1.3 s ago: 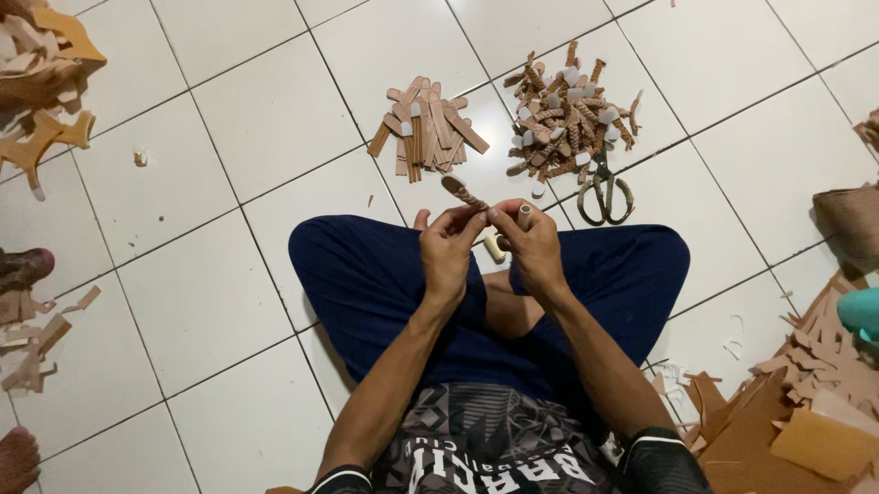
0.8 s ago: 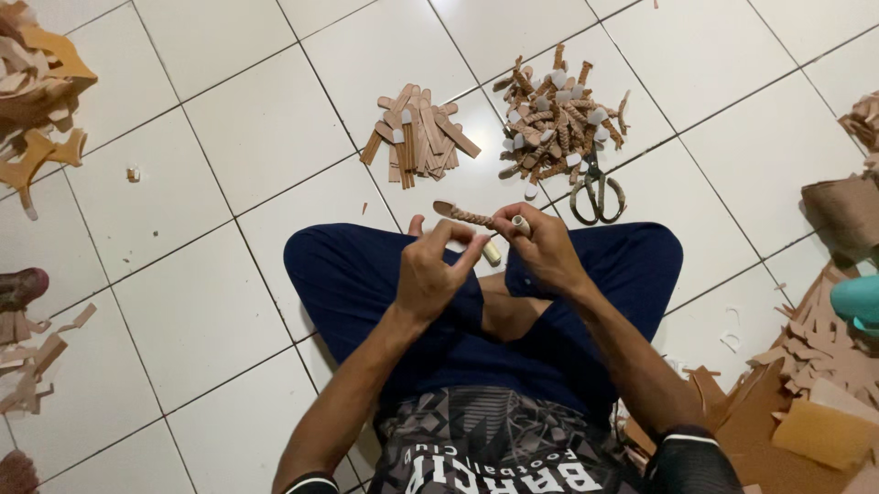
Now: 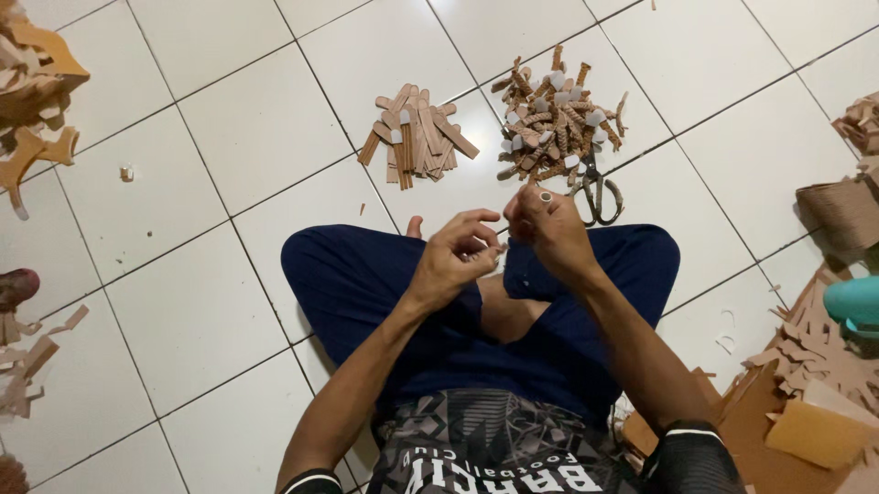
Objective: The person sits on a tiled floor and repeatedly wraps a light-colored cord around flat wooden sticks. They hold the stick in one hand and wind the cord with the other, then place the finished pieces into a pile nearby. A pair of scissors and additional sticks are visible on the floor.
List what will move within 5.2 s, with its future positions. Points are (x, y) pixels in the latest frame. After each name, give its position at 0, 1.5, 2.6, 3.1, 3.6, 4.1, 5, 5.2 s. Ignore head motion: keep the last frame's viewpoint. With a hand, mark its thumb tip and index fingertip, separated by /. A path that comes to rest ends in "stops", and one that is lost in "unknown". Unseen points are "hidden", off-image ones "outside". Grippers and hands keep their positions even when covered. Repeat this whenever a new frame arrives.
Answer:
braided tan strip with rounded tip: (525, 200) (483, 246) hidden (501, 206) (506, 214) (499, 218) (506, 220) hidden
small thread tube with white end: (545, 200) (509, 229) (503, 250) (521, 213) (515, 209) (514, 240) (541, 231) (513, 290)
left hand: (497, 256)/(496, 252) (488, 251)/(483, 245) (479, 227)/(473, 217) (500, 201)/(484, 157) (515, 225)/(520, 172) (514, 221)/(508, 173) (511, 216)/(501, 209) (482, 165)/(473, 158)
right hand: (526, 191)/(513, 221) (497, 229)/(493, 215) (489, 245)/(490, 238) (514, 213)/(518, 206) (522, 217)/(526, 203) (516, 244)/(507, 227) (520, 219)/(516, 210) (503, 277)/(498, 277)

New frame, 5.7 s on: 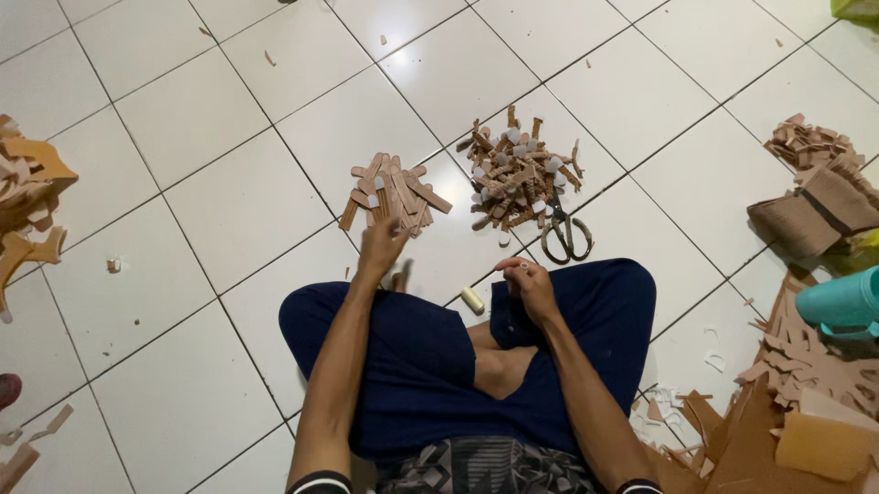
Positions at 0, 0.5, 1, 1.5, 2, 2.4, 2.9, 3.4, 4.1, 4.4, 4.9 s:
flat tan strip with rounded tip and split tails: hidden hidden (430, 216) (480, 280) (475, 288) (473, 285) (474, 285) (470, 283) (501, 283) (500, 290) (487, 282)
small thread tube with white end: (525, 270) (509, 278) (502, 266) (506, 269) (504, 275) (505, 272) (509, 268) (504, 279) (517, 281) (521, 287) (523, 286)
left hand: (422, 219)/(408, 209) (400, 203)/(388, 203) (430, 231)/(431, 224) (471, 272)/(470, 262) (471, 279)/(466, 277) (470, 276)/(471, 273) (474, 285)/(479, 278) (471, 274)/(475, 268) (478, 275)/(491, 279) (482, 279)/(486, 275) (481, 285)/(482, 273)
right hand: (501, 260)/(490, 262) (482, 270)/(477, 273) (479, 258)/(472, 260) (484, 271)/(483, 263) (484, 279)/(483, 274) (483, 274)/(480, 273) (487, 265)/(479, 273) (483, 276)/(482, 268) (491, 275)/(496, 268) (494, 277)/(500, 270) (495, 278)/(492, 278)

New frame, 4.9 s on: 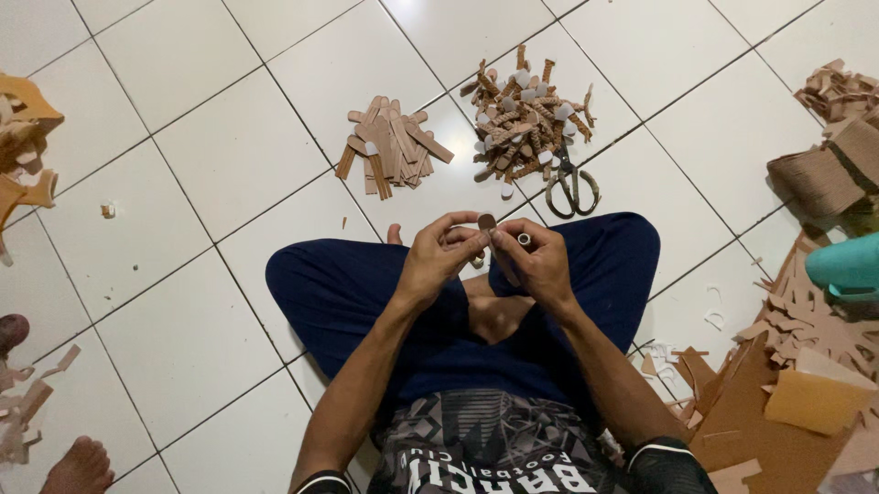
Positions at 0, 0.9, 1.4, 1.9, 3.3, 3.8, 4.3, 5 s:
flat tan strip with rounded tip and split tails: (488, 236) (480, 233) (480, 231) (473, 232) (471, 231) stops
small thread tube with white end: (525, 240) (513, 240) (510, 229) (505, 236) (503, 232) (493, 238) (501, 226) (499, 226)
left hand: (481, 238)/(483, 226) (476, 238)/(477, 233) (474, 235)/(473, 232) (473, 235)/(474, 231) (468, 240)/(469, 237) (464, 234)/(465, 232) stops
right hand: (496, 231)/(493, 232) (488, 239)/(486, 234) (485, 227)/(482, 228) (481, 235)/(478, 232) (481, 222)/(471, 225) (474, 237)/(475, 223) (478, 223)/(469, 218) (476, 230)/(474, 227)

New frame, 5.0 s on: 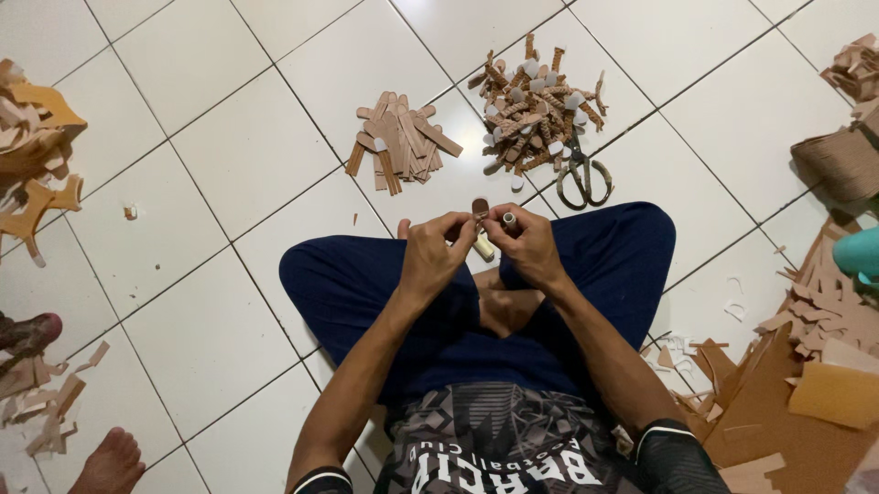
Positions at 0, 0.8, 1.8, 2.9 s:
small thread tube with white end: (510, 220) (513, 222) (530, 209) (515, 205)
right hand: (487, 224)/(485, 220) (492, 221)/(483, 223) (505, 212)/(505, 197) (490, 206)/(489, 203)

